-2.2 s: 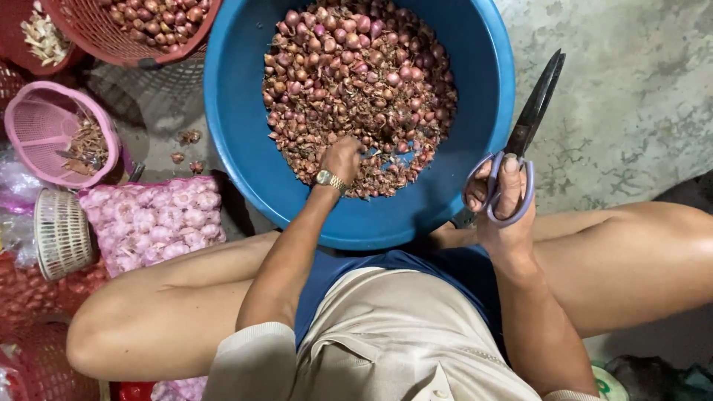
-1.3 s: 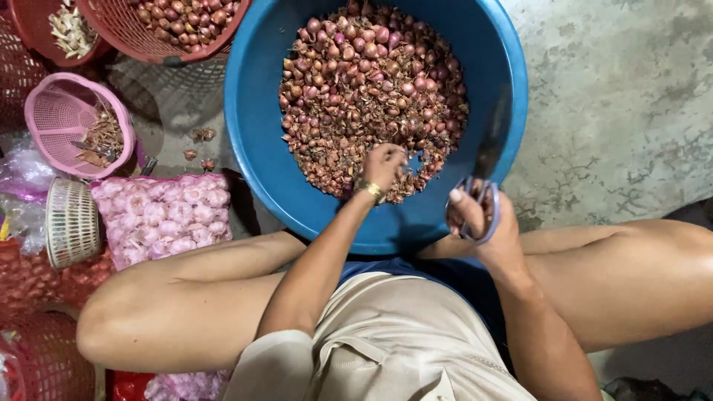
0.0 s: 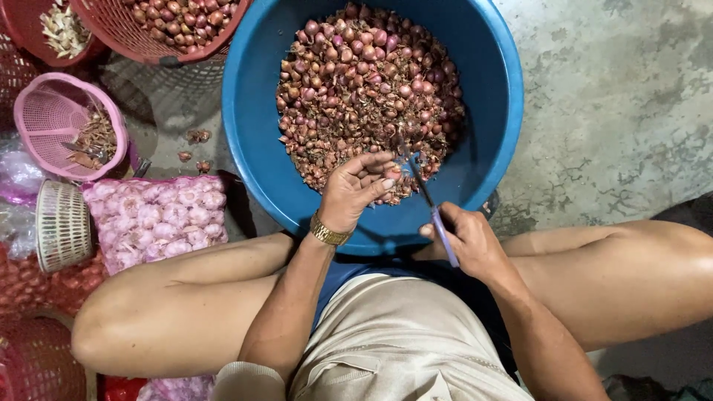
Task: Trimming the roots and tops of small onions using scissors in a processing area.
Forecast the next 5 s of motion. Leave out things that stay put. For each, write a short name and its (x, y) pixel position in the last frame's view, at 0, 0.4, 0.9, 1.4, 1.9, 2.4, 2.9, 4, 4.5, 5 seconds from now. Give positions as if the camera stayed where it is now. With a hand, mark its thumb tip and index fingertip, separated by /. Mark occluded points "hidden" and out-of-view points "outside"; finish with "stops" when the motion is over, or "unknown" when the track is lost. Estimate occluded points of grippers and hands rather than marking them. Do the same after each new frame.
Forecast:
purple-handled scissors: (429, 203) (433, 193) (441, 190) (464, 178) (483, 170) (489, 169) (437, 184) (430, 202) (466, 175) (501, 163)
small red onion: (392, 173) (380, 164) (367, 157) (351, 159) hidden hidden hidden hidden hidden hidden
small red onion: hidden hidden hidden hidden hidden hidden (385, 136) (381, 162) hidden hidden
left hand: (392, 182)/(389, 156) (372, 169)/(374, 153) (361, 161)/(368, 144) (350, 149)/(350, 157) (370, 134)/(373, 134) (374, 164)/(373, 146) (377, 142)/(379, 128) (372, 164)/(372, 150) (350, 136)/(357, 140) (415, 173)/(423, 144)
right hand: (419, 229)/(441, 237) (425, 219)/(438, 225) (435, 213)/(436, 213) (464, 196)/(446, 210) (484, 190)/(455, 205) (486, 187)/(461, 202) (431, 214)/(437, 220) (418, 229)/(436, 224) (459, 196)/(450, 203) (503, 182)/(469, 192)

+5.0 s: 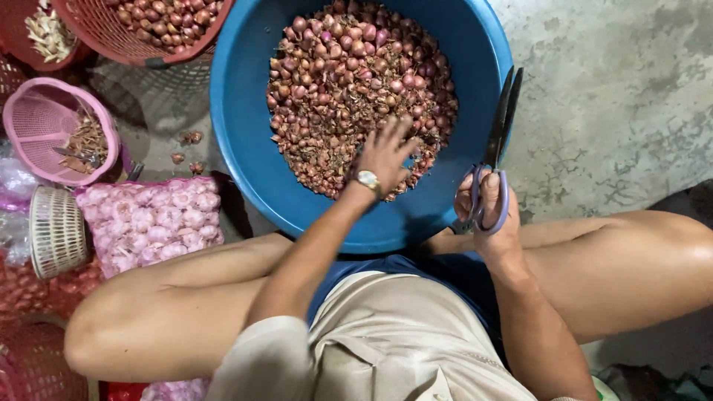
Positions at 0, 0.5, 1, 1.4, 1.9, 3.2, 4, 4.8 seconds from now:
purple-handled scissors: (492, 156) (497, 155) (503, 154) (450, 170) (414, 190) (417, 193) (411, 192) (502, 156)
small red onion: hidden hidden hidden (395, 129) (379, 166) (382, 160) (377, 153) hidden
left hand: (408, 168)/(416, 139) (376, 176)/(379, 171) (400, 147)/(400, 140) (395, 145)/(396, 120) (387, 180)/(385, 175) (388, 171)/(375, 153) (375, 163)/(367, 139) (326, 130)/(337, 142)
right hand: (495, 175)/(462, 185) (499, 175)/(466, 185) (499, 173)/(471, 185) (435, 198)/(445, 216) (405, 221)/(432, 208) (406, 218)/(433, 229) (400, 230)/(428, 206) (501, 167)/(473, 186)

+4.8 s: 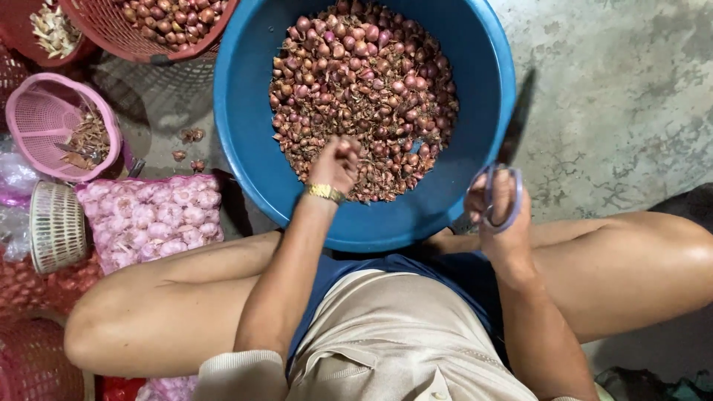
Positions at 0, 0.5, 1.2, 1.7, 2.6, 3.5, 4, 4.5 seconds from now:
purple-handled scissors: (507, 156) (512, 152) (467, 170) (421, 191) (451, 173) (510, 162) (436, 192) (418, 192)
small red onion: hidden hidden (400, 141) (382, 145) hidden hidden hidden hidden
small red onion: hidden hidden hidden hidden hidden hidden (387, 138) (382, 166)
left hand: (329, 130)/(340, 142) (387, 151)/(396, 146) (392, 138)/(390, 128) (373, 151)/(372, 135) (354, 134)/(361, 135) (428, 143)/(426, 146) (380, 141)/(382, 123) (390, 174)/(383, 160)
right hand: (505, 167)/(477, 186) (508, 165)/(479, 182) (443, 192)/(451, 219) (408, 227)/(436, 214) (440, 193)/(444, 215) (494, 179)/(478, 197) (427, 211)/(436, 214) (405, 230)/(432, 214)

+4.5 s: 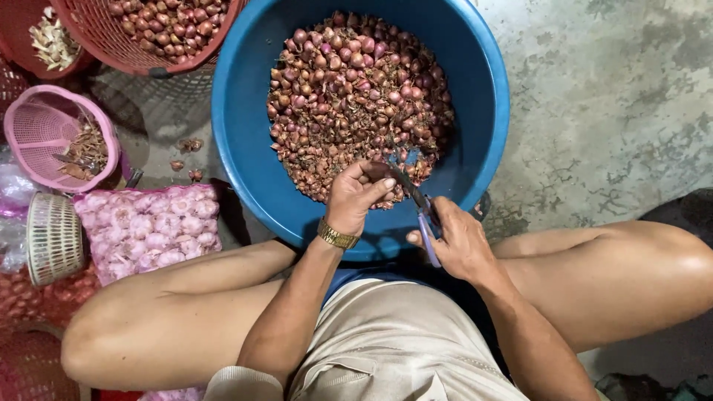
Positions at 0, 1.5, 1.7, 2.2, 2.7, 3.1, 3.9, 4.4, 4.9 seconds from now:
purple-handled scissors: (418, 200) (416, 201) (416, 200) (497, 164) (495, 170) (451, 182) (417, 199) (461, 177) (463, 173)
small red onion: hidden hidden hidden hidden hidden (404, 150) (383, 174) (402, 192) (384, 176)
left hand: (390, 183)/(383, 169) (368, 168)/(369, 157) (375, 171)/(374, 164) (371, 128)/(374, 121) (417, 172)/(418, 168) (399, 144)/(398, 133) (384, 178)/(382, 165) (406, 204)/(405, 184) (385, 182)/(383, 165)
right hand: (405, 239)/(432, 222) (404, 241)/(431, 222) (411, 230)/(429, 229) (489, 184)/(470, 198) (478, 189)/(468, 206) (437, 211)/(444, 217) (414, 237)/(434, 225) (418, 215)/(433, 202) (427, 201)/(439, 193)

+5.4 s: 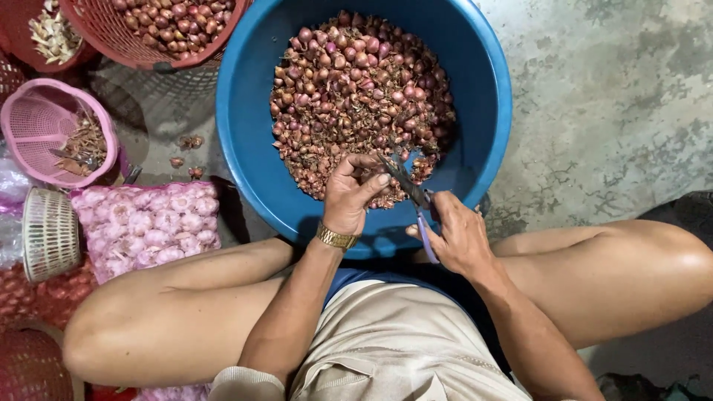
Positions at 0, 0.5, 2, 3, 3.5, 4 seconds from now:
purple-handled scissors: (416, 196) (413, 201) (424, 197) (418, 200) (444, 184) (487, 171)
left hand: (385, 175)/(373, 162) (378, 171)/(373, 162) (381, 175)/(380, 155) (387, 186)/(373, 163) (348, 136)/(355, 139) (403, 189)/(411, 187)
right hand: (406, 228)/(434, 216) (408, 227)/(436, 230) (421, 227)/(444, 228) (414, 236)/(440, 226) (433, 207)/(444, 226) (474, 189)/(466, 206)

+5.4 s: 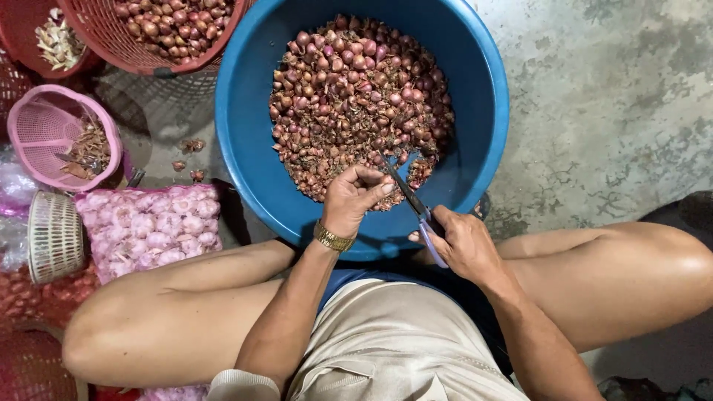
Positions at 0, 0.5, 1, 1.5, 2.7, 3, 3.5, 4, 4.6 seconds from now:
purple-handled scissors: (414, 204) (427, 196) (414, 202) (415, 206) (454, 181) (435, 188) (458, 172) (477, 167) (417, 201)
small red onion: hidden hidden hidden hidden (378, 159) (373, 155) (409, 200) (415, 213) (371, 176)
left hand: (390, 187)/(380, 174) (371, 176)/(369, 168) (373, 179)/(372, 168) (375, 176)/(375, 167) (382, 168)/(386, 163) (372, 154)/(368, 150) (405, 211)/(406, 191) (423, 221)/(422, 205) (373, 181)/(367, 163)
right hand: (415, 231)/(438, 233) (422, 221)/(439, 231) (407, 242)/(430, 221) (409, 230)/(432, 240) (436, 206)/(447, 220) (423, 217)/(434, 228) (415, 210)/(429, 194) (434, 200)/(443, 195) (407, 236)/(428, 222)

